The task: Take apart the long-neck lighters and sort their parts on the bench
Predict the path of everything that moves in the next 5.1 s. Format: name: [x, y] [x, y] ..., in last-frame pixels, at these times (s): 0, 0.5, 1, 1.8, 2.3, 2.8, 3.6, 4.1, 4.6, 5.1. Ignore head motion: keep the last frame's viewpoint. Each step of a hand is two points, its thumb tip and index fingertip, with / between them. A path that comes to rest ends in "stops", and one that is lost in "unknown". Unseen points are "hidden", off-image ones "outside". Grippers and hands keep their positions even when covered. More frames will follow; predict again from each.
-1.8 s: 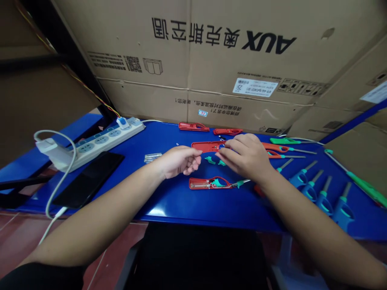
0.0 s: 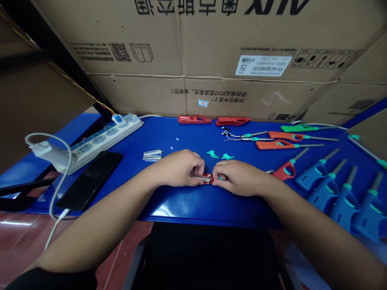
clear lighter fuel tank: [201, 178] [190, 164] [196, 166] [185, 197] [159, 168] [155, 160] [156, 158] [155, 159] stops
left hand: [202, 182]/[198, 178] [192, 169]/[189, 165] [196, 172]/[196, 167] [181, 212]/[185, 211] [153, 172]/[156, 167] [153, 165]/[158, 155] [151, 155]/[155, 151] [175, 165]/[176, 161] [183, 156]/[186, 157] [202, 177]/[202, 166]
right hand: [215, 183]/[216, 183] [215, 184]/[218, 185] [208, 169]/[199, 170] [196, 196]/[204, 198] [176, 144]/[179, 145] [169, 152]/[175, 142] [171, 154]/[169, 154] [184, 153]/[182, 154] [190, 157]/[187, 155] [228, 169]/[226, 167]

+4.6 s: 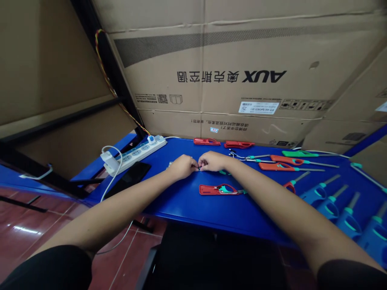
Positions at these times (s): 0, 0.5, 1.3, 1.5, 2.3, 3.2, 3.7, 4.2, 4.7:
red lighter casing half: [218, 190] [219, 190] [224, 192] [224, 192] [220, 191] [218, 199] stops
metal lighter neck with green collar and wires: [243, 192] [243, 192] [244, 181] [241, 179] [252, 187] [254, 189] [256, 189] [257, 184] [254, 155]
green lighter trigger: [224, 189] [224, 189] [225, 187] [224, 187] [223, 172] [236, 177] stops
left hand: [196, 170]/[198, 171] [212, 186]/[212, 178] [219, 199]/[221, 188] [219, 199]/[221, 189] [218, 173]/[221, 172] [202, 203]/[203, 195] [211, 179]/[213, 182] [219, 177]/[223, 176] [214, 175]/[213, 176]
right hand: [202, 171]/[199, 169] [232, 182]/[231, 180] [240, 183]/[240, 182] [237, 182]/[238, 181] [250, 189]/[248, 188] [255, 189]/[249, 186] [258, 191]/[255, 190] [260, 186]/[254, 184] [256, 154]/[255, 153]

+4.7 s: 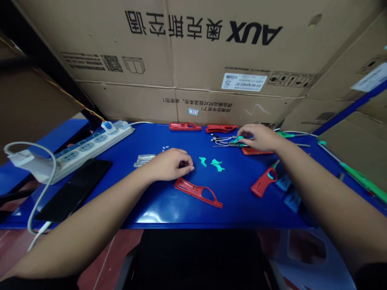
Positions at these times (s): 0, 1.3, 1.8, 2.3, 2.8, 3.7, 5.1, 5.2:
red lighter casing half: [198, 193] [189, 125] [190, 129] [188, 135] [187, 126] [188, 132] stops
red long-neck lighter body: [264, 182] [246, 177] [232, 191] [231, 193] [232, 193] [219, 200] outside outside
left hand: [194, 169]/[193, 169] [183, 128]/[181, 124] [185, 138]/[184, 132] [183, 140]/[181, 136] [183, 130]/[181, 126] [224, 219]/[220, 194] unknown
right hand: [240, 140]/[238, 138] [256, 178]/[246, 171] [251, 198]/[238, 185] [253, 198]/[238, 186] [252, 198]/[239, 185] [240, 198]/[227, 190] outside outside

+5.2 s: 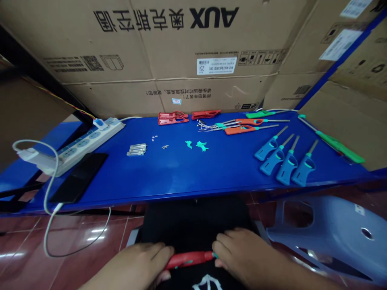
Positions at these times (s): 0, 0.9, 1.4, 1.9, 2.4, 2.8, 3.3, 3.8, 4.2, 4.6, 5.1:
red long-neck lighter body: [189, 259] [191, 176] [189, 176] [190, 173] [187, 171] [188, 170] [189, 167] [192, 167] stops
red lighter casing half: hidden hidden hidden hidden hidden [191, 178] [188, 178] [180, 149] [167, 116] stops
left hand: [165, 269]/[171, 269] [190, 182]/[194, 170] [188, 180]/[192, 169] [188, 176]/[190, 164] [187, 175]/[188, 158] [186, 180]/[188, 161] [173, 182]/[177, 176] [162, 140]/[164, 138] [153, 120]/[154, 123] [153, 123]/[154, 126] [157, 125]/[158, 127]
right hand: [216, 264]/[223, 260] [207, 177]/[206, 178] [207, 177]/[204, 177] [203, 172]/[202, 171] [190, 173]/[190, 167] [191, 166]/[191, 167] [199, 184]/[200, 181] [199, 157]/[200, 158] [177, 123]/[180, 124] [177, 122]/[180, 123] [178, 117]/[181, 119]

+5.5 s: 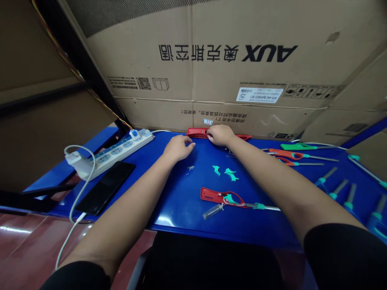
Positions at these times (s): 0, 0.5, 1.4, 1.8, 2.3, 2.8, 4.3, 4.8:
red lighter casing half: [199, 133] [210, 134] [208, 133] [203, 133] stops
red long-neck lighter body: [220, 197] [220, 197] [220, 197] [220, 197] [220, 197] [220, 197] [231, 191] [222, 191]
red lighter casing half: [199, 130] [217, 123] [234, 134] [234, 133] [235, 133] [238, 133] stops
metal lighter neck with green collar and wires: [259, 206] [259, 206] [259, 206] [259, 206] [259, 206] [259, 206] [270, 203] [264, 210]
left hand: [194, 142]/[193, 142] [199, 134]/[203, 124] [201, 134]/[198, 134] [220, 142]/[216, 142] [224, 138]/[220, 138] [227, 140]/[219, 137] [222, 192]/[219, 194] [218, 195]/[220, 190]
right hand: [209, 135]/[209, 136] [224, 128]/[221, 128] [243, 136]/[243, 136] [243, 141]/[242, 136] [242, 139]/[240, 135] [253, 129]/[258, 136] [259, 200]/[251, 196] [256, 206]/[249, 203]

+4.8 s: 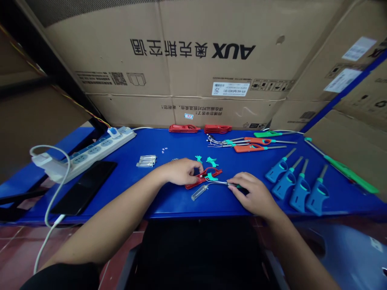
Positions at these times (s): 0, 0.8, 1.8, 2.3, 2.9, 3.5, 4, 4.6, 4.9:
clear lighter fuel tank: [200, 193] [200, 193] [200, 193] [205, 196] [190, 207] [175, 213] [166, 208] [142, 189] [144, 172]
green lighter trigger: [210, 176] [224, 163] [224, 163] [224, 163] [224, 163] [224, 163] [224, 163] hidden hidden
left hand: [199, 181]/[201, 177] [199, 183]/[201, 183] [201, 181]/[201, 178] [201, 198]/[200, 196] [186, 210]/[189, 203] [173, 216]/[180, 207] [165, 210]/[172, 207] [146, 190]/[149, 187] [145, 173]/[146, 171]
right hand: [232, 185]/[226, 184] [224, 167]/[225, 167] [219, 179]/[216, 175] [217, 191]/[216, 193] [197, 207]/[193, 208] [189, 210]/[186, 216] [178, 205]/[178, 211] [171, 166]/[171, 168] [165, 150]/[163, 151]

